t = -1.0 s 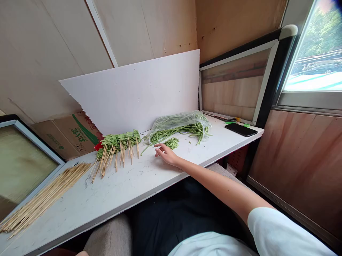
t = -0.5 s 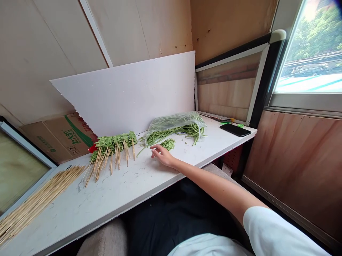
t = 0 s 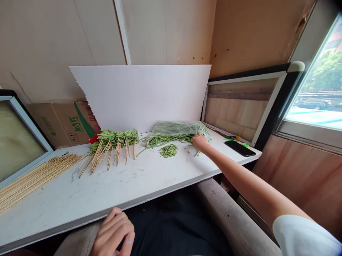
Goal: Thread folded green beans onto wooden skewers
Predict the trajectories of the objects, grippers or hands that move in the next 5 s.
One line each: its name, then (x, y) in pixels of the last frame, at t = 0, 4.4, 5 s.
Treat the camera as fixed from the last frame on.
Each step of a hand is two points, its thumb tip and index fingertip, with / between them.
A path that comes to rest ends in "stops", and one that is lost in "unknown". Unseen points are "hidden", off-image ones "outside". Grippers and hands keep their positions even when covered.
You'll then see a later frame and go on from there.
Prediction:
right hand: (193, 143)/(192, 143) (179, 131)/(179, 131) (183, 129)/(180, 128)

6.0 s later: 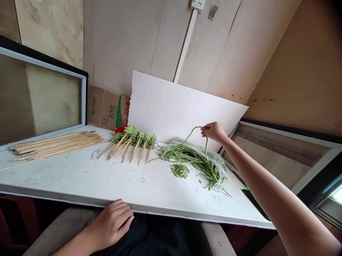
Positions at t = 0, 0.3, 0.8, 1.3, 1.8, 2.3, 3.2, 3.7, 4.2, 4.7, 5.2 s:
long green bean: (200, 127) (194, 104) (160, 113) (135, 170) (134, 155) (127, 149) (118, 177) (138, 171) (114, 176) (111, 175) (113, 171)
short green bean piece: hidden hidden hidden hidden hidden hidden hidden hidden hidden (160, 172) (160, 182)
left hand: (129, 215)/(129, 224) (130, 215)/(130, 223) (135, 167)/(136, 173) (139, 174)/(141, 163) (133, 156)/(136, 155) (122, 150)/(122, 149) (149, 169)/(153, 168) (149, 170)/(151, 168) (150, 172)/(153, 177) (147, 169)/(151, 169) (146, 171)/(152, 170)
right hand: (200, 130)/(202, 132) (195, 108)/(198, 111) (165, 116)/(168, 121) (143, 171)/(141, 169) (155, 177)/(150, 170) (165, 166)/(163, 165) (154, 174)/(154, 170) (159, 170)/(157, 168) (156, 172)/(154, 175) (156, 173)/(157, 171) (158, 176)/(158, 176)

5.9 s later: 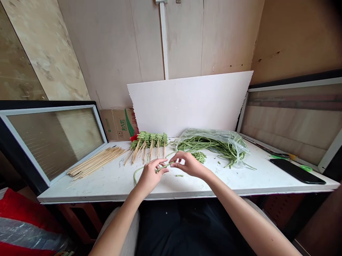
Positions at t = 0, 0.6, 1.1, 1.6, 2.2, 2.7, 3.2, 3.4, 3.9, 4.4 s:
long green bean: (143, 168) (155, 169) (151, 169) (144, 166) (141, 162) (149, 166) (156, 169) (155, 168) (154, 171) (147, 168)
short green bean piece: hidden hidden hidden (168, 168) (178, 170) (179, 174) stops
left hand: (167, 168)/(167, 160) (166, 166)/(168, 166) (157, 169)/(162, 170) (149, 164)/(153, 166) (152, 158)/(152, 157) (156, 162)/(161, 161) (167, 169)/(166, 162) (165, 168)/(164, 168) (167, 169)/(167, 171) (159, 164)/(160, 167)
right hand: (170, 165)/(169, 163) (167, 167)/(168, 165) (165, 168)/(164, 169) (164, 167)/(165, 170) (174, 171)/(177, 171) (175, 164)/(176, 169) (168, 166)/(167, 164) (169, 164)/(169, 163) (167, 168)/(168, 169) (179, 156)/(179, 157)

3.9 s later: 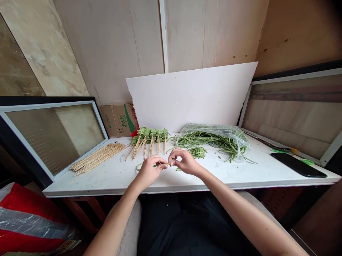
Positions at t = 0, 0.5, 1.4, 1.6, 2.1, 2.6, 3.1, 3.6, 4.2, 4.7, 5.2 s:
long green bean: (155, 166) (148, 163) (154, 165) (154, 165) (154, 165) (156, 168) stops
short green bean piece: hidden (181, 149) (179, 167) (179, 167) (179, 167) (179, 167) (179, 167) hidden hidden hidden hidden
short green bean piece: hidden hidden hidden hidden hidden hidden (178, 158) (179, 165) hidden hidden hidden
left hand: (168, 164)/(168, 166) (159, 159)/(160, 162) (162, 162)/(167, 158) (165, 164)/(167, 155) (166, 164)/(165, 164) (167, 168)/(169, 171) (166, 167)/(167, 168) (165, 167)/(168, 167) (166, 166)/(168, 157) (166, 165)/(167, 164) (163, 169)/(167, 170)
right hand: (167, 163)/(169, 164) (179, 151)/(180, 152) (173, 160)/(174, 162) (168, 166)/(166, 160) (169, 161)/(169, 159) (167, 166)/(168, 168) (174, 158)/(176, 158) (177, 155)/(177, 165) (167, 168)/(166, 164) (167, 165)/(168, 162) (167, 166)/(169, 167)

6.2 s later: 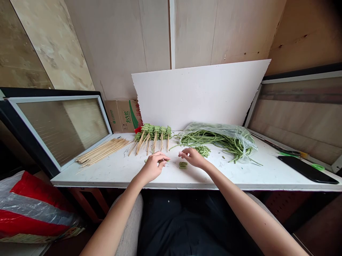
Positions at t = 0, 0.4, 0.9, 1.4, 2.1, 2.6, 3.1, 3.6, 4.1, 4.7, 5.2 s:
short green bean piece: hidden hidden hidden hidden (176, 156) (182, 161) (184, 161) hidden hidden hidden hidden
left hand: (167, 161)/(171, 160) (169, 163)/(171, 154) (169, 164)/(171, 162) (170, 165)/(171, 164) (169, 165)/(170, 165) (171, 166)/(171, 166) (171, 167)/(172, 167) (169, 165)/(172, 154) (169, 163)/(169, 161) (171, 163)/(171, 160) (169, 162)/(172, 164)
right hand: (179, 153)/(179, 158) (171, 161)/(171, 161) (171, 163)/(171, 159) (170, 163)/(170, 161) (173, 158)/(174, 158) (180, 159)/(182, 161) (182, 151)/(182, 159) (170, 165)/(169, 163) (175, 156)/(174, 158) (172, 158)/(173, 158) (171, 159)/(172, 162)

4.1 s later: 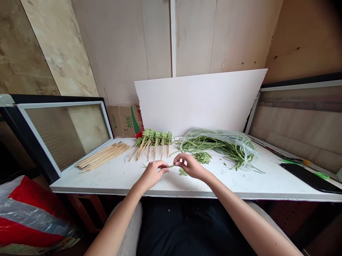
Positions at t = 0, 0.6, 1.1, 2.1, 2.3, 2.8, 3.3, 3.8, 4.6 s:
long green bean: (159, 169) (161, 169) (162, 171) (145, 172) (144, 169) (162, 170) (164, 170) (162, 169) (162, 166)
left hand: (169, 169)/(170, 168) (171, 169)/(171, 166) (169, 168)/(173, 171) (166, 168)/(172, 171) (167, 167)/(172, 169) (169, 171)/(174, 167) (170, 169)/(174, 161) (170, 166)/(171, 164) (171, 164)/(172, 166)
right hand: (175, 162)/(174, 164) (172, 164)/(173, 165) (172, 166)/(172, 168) (184, 159)/(186, 166) (185, 156)/(185, 165) (178, 159)/(178, 163) (172, 164)/(175, 166) (175, 158)/(177, 162) (173, 162)/(173, 165)

